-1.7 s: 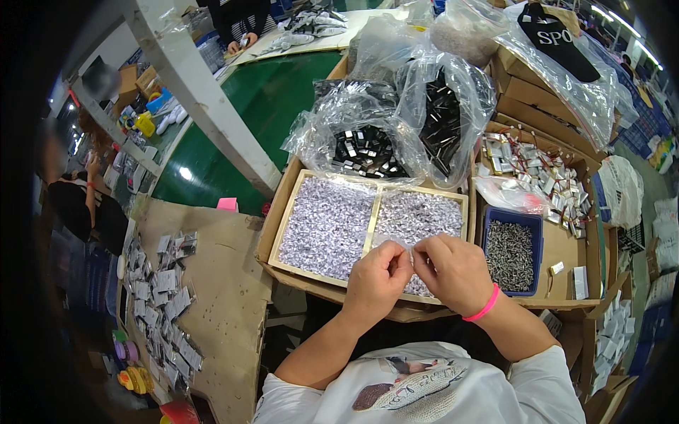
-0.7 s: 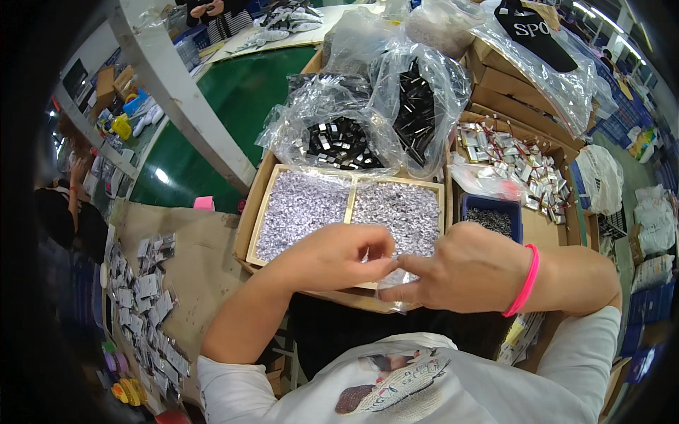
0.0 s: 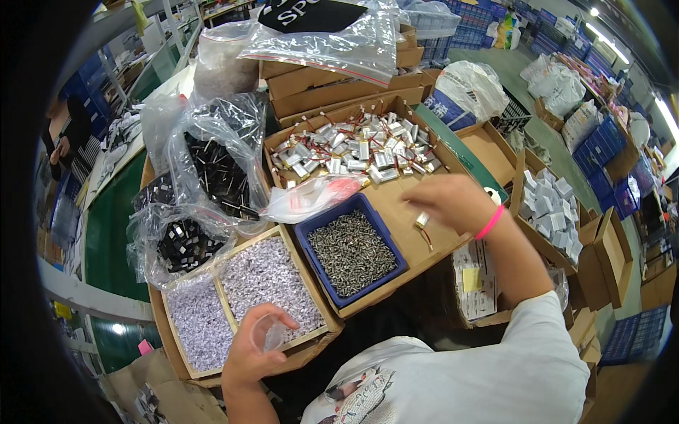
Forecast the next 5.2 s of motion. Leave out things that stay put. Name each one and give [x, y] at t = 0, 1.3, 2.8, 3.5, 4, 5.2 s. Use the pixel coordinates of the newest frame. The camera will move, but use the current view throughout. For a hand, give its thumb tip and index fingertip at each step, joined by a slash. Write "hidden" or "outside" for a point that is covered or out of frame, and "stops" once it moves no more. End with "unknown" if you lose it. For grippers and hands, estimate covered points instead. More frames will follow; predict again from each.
small clear zip bag: [271, 333] [225, 359] [255, 338] [259, 355] [259, 356] [272, 334]
folded white paper leaflet: hidden [407, 205] [428, 209] [218, 366] [232, 348] [271, 332]
left hand: [287, 361]/[280, 308] [233, 385]/[235, 327] [256, 368]/[264, 308] [281, 372]/[271, 327] [249, 353]/[261, 312] [244, 326]/[277, 298]
right hand: [418, 213]/[406, 204] [411, 181]/[406, 176] [442, 188]/[437, 179] [241, 330]/[218, 336] [240, 327]/[222, 324] [284, 320]/[277, 305]

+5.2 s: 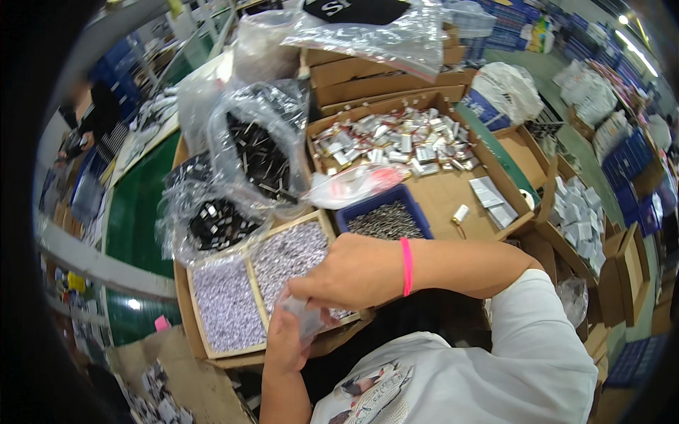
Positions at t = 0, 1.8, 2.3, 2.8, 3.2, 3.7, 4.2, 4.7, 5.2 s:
small clear zip bag: [302, 318] [282, 324] [282, 332] [273, 330] [270, 341] [253, 353] [250, 356] [253, 352] [236, 358]
folded white paper leaflet: [303, 316] [285, 330] [285, 336] [274, 335] [271, 346] [256, 356] stops
small silver batteries with red wires: [459, 214] [437, 206] [443, 208] [411, 175] [247, 307] [245, 331] [219, 338] [232, 345] [244, 348]
left hand: [275, 307]/[310, 283] [242, 317]/[281, 299] [242, 326]/[283, 306] [235, 333]/[272, 302] [235, 348]/[262, 309] [229, 363]/[240, 318] [213, 361]/[248, 316] [215, 352]/[248, 315] [210, 355]/[239, 311]
right hand: [318, 304]/[312, 289] [441, 205]/[437, 194] [434, 208]/[442, 197] [400, 191]/[393, 139] [247, 326]/[223, 305] [249, 351]/[226, 346] [210, 336]/[184, 334] [224, 339]/[205, 341] [221, 350]/[205, 336]

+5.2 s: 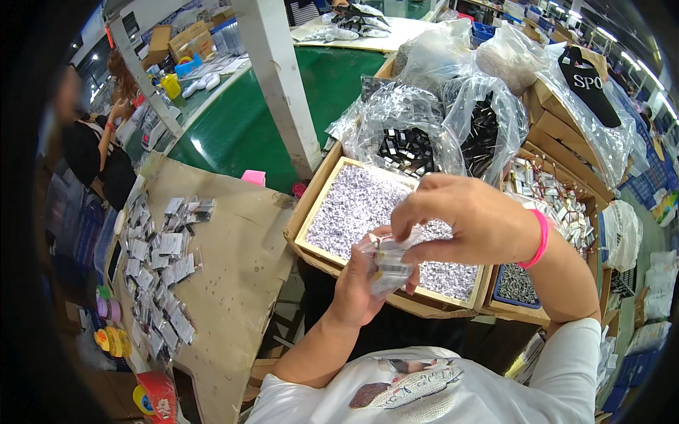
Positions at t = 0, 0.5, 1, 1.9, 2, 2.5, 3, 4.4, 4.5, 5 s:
small clear zip bag: [388, 267] [393, 273] [384, 268] [397, 266] [391, 261] [356, 245] [342, 253] [411, 271] [412, 272] [418, 262]
folded white paper leaflet: [388, 276] hidden hidden [400, 274] [394, 268] [360, 251] [347, 258] hidden hidden hidden
small silver batteries with red wires: [390, 263] [397, 278] [393, 276] [403, 289] [398, 285] [366, 267] [352, 275] hidden hidden [421, 277]
thin black mini screwdriver: hidden hidden hidden hidden hidden [467, 116] [423, 146] [438, 231] [437, 241] [449, 222]
black USB charger plug: hidden hidden hidden hidden hidden hidden hidden [426, 240] [427, 247] [421, 267]
left hand: [350, 244]/[402, 230] [363, 255]/[411, 236] [394, 270]/[394, 250] [403, 269]/[414, 264] [398, 264]/[406, 260] [362, 250]/[373, 244] [347, 255]/[358, 251] [419, 272]/[423, 256] [422, 273]/[426, 256] [426, 276]/[430, 252]
right hand: [409, 251]/[403, 228] [417, 268]/[407, 258] [408, 266]/[405, 259] [473, 154]/[469, 155] [467, 150]/[463, 149] [463, 126]/[468, 120] [429, 155]/[429, 150] [437, 250]/[421, 236] [438, 253]/[427, 238] [465, 232]/[448, 208]

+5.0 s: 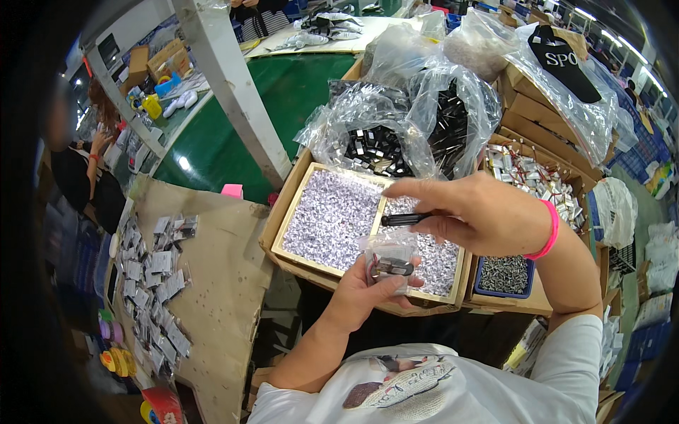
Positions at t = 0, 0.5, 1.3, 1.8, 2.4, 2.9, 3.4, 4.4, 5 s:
small clear zip bag: [390, 261] [391, 260] [404, 267] [405, 272] [396, 276] [368, 261] [305, 258] [289, 259] [317, 257]
folded white paper leaflet: hidden [393, 260] hidden hidden hidden [373, 260] [310, 258] [292, 257] [318, 255]
small silver batteries with red wires: [395, 276] [394, 279] [405, 286] [412, 287] [399, 290] [382, 285] [324, 281] [307, 279] [329, 275]
thin black mini screwdriver: [406, 219] [420, 223] [395, 242] [394, 274] [379, 287] hidden hidden hidden hidden
black USB charger plug: [394, 266] [394, 263] [411, 270] [414, 271] [402, 270] [379, 267] [318, 264] [300, 262] [324, 262]
left hand: [399, 275]/[402, 250] [398, 291]/[402, 243] [404, 300]/[418, 263] [411, 302]/[422, 265] [376, 248]/[412, 246] [376, 272]/[384, 248] [313, 265]/[316, 243] [297, 262]/[302, 248] [326, 265]/[328, 248]
right hand: [424, 228]/[405, 204] [426, 209]/[415, 205] [415, 208]/[403, 201] [404, 231]/[397, 221] [390, 245]/[384, 240] [413, 236]/[406, 227] [424, 262]/[422, 251] [343, 220]/[341, 215] [327, 204]/[324, 201]

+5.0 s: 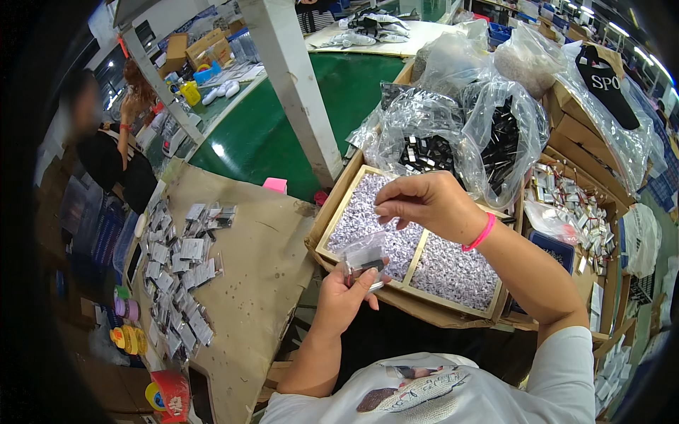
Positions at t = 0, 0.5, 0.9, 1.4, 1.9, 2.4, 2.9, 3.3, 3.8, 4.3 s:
small clear zip bag: [364, 262] [405, 274] [431, 269] [417, 264] [434, 269] [444, 275] [449, 283] [443, 287] [440, 284] [467, 305]
small silver batteries with red wires: [373, 281] [411, 287] [443, 290] [438, 291] [453, 294] [459, 299] hidden hidden hidden hidden
black USB charger plug: [370, 267] [413, 274] [444, 273] [436, 275] [452, 280] [456, 286] [460, 289] [454, 289] [448, 292] hidden
left hand: [372, 271]/[375, 253] [418, 276]/[419, 262] [446, 277]/[449, 260] [437, 278]/[442, 258] [453, 282]/[459, 263] [460, 290]/[466, 270] [463, 292]/[467, 276] [455, 292]/[459, 276] [451, 299]/[459, 276] [470, 319]/[480, 294]
right hand: [385, 211]/[381, 207] [423, 254]/[419, 249] [453, 246]/[451, 238] [537, 283]/[538, 273] [551, 278]/[551, 274] [547, 274]/[554, 273] [480, 256]/[483, 250] [467, 276]/[476, 273] [488, 270]/[486, 256] [494, 312]/[493, 299]

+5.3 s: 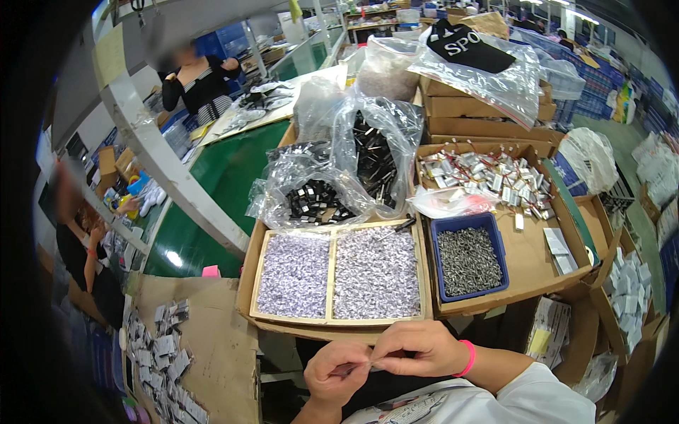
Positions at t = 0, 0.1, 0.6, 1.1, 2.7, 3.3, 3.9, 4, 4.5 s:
small clear zip bag: [366, 367] [362, 375] [367, 389] [360, 381] [191, 405] hidden hidden hidden hidden
left hand: [371, 360]/[362, 355] [367, 369]/[360, 363] [361, 393]/[355, 389] [337, 382]/[335, 377] [150, 369]/[145, 362] [311, 316]/[311, 304] [327, 313]/[327, 308] [323, 316]/[323, 309] [315, 320]/[315, 315]
right hand: [379, 366]/[373, 357] [376, 374]/[370, 364] [374, 388]/[376, 386] [382, 375]/[389, 372] [390, 371]/[396, 361] [503, 284]/[504, 277] [465, 205]/[459, 207] [468, 209]/[466, 212] [463, 202]/[465, 202]

